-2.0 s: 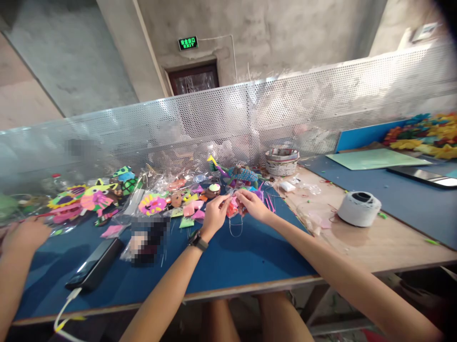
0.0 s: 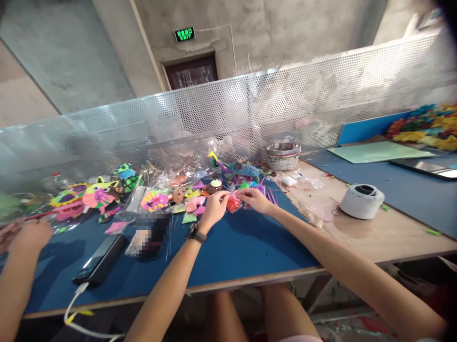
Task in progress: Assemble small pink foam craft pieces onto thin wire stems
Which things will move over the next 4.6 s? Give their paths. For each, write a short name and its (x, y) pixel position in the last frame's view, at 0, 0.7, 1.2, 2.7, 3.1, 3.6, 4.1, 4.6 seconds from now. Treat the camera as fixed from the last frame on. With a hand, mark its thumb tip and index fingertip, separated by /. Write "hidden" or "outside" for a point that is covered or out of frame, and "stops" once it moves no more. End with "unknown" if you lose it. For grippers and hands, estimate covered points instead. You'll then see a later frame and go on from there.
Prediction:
left hand: (229, 195)/(232, 195) (231, 198)/(235, 199) (231, 200)/(233, 205) (229, 196)/(233, 196) (227, 192)/(226, 203) (229, 197)/(230, 192) (228, 196)/(232, 191) (231, 202)/(235, 203)
right hand: (237, 197)/(234, 197) (236, 201)/(234, 201) (235, 201)/(233, 204) (235, 199)/(232, 201) (233, 201)/(230, 201) (236, 197)/(232, 199) (236, 197)/(231, 199) (237, 204)/(235, 206)

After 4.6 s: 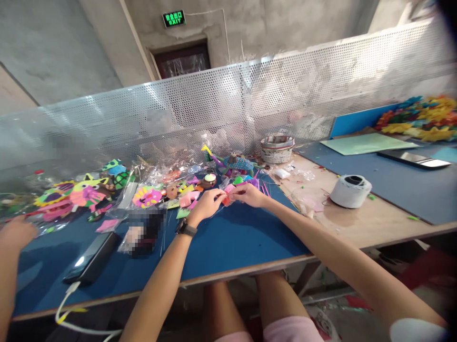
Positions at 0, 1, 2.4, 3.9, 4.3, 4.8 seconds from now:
left hand: (225, 195)/(229, 197) (225, 188)/(227, 189) (226, 191)/(226, 186) (228, 191)/(229, 197) (233, 199)/(231, 191) (233, 200)/(232, 187)
right hand: (231, 197)/(229, 200) (231, 191)/(230, 197) (230, 191)/(232, 197) (234, 188)/(235, 195) stops

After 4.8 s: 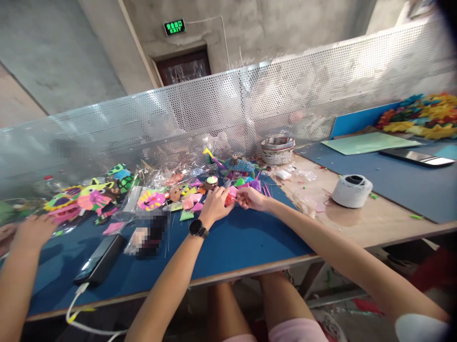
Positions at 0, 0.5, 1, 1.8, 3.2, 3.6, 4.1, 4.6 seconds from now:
left hand: (235, 202)/(234, 189) (238, 203)/(234, 189) (235, 199)/(233, 187) (228, 194)/(230, 196) stops
right hand: (237, 193)/(240, 198) (234, 191)/(238, 199) (234, 189)/(238, 197) (231, 195)/(233, 199) (231, 195)/(230, 197) stops

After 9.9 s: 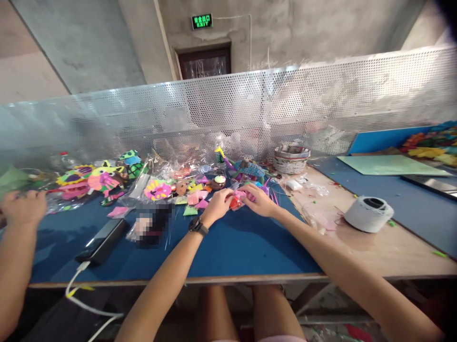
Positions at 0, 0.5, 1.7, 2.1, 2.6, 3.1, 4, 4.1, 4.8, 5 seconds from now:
right hand: (243, 199)/(238, 194) (242, 197)/(237, 190) (240, 200)/(235, 200) (240, 198)/(238, 205) (237, 199)/(234, 202) (237, 199)/(235, 204) (238, 199)/(237, 204) stops

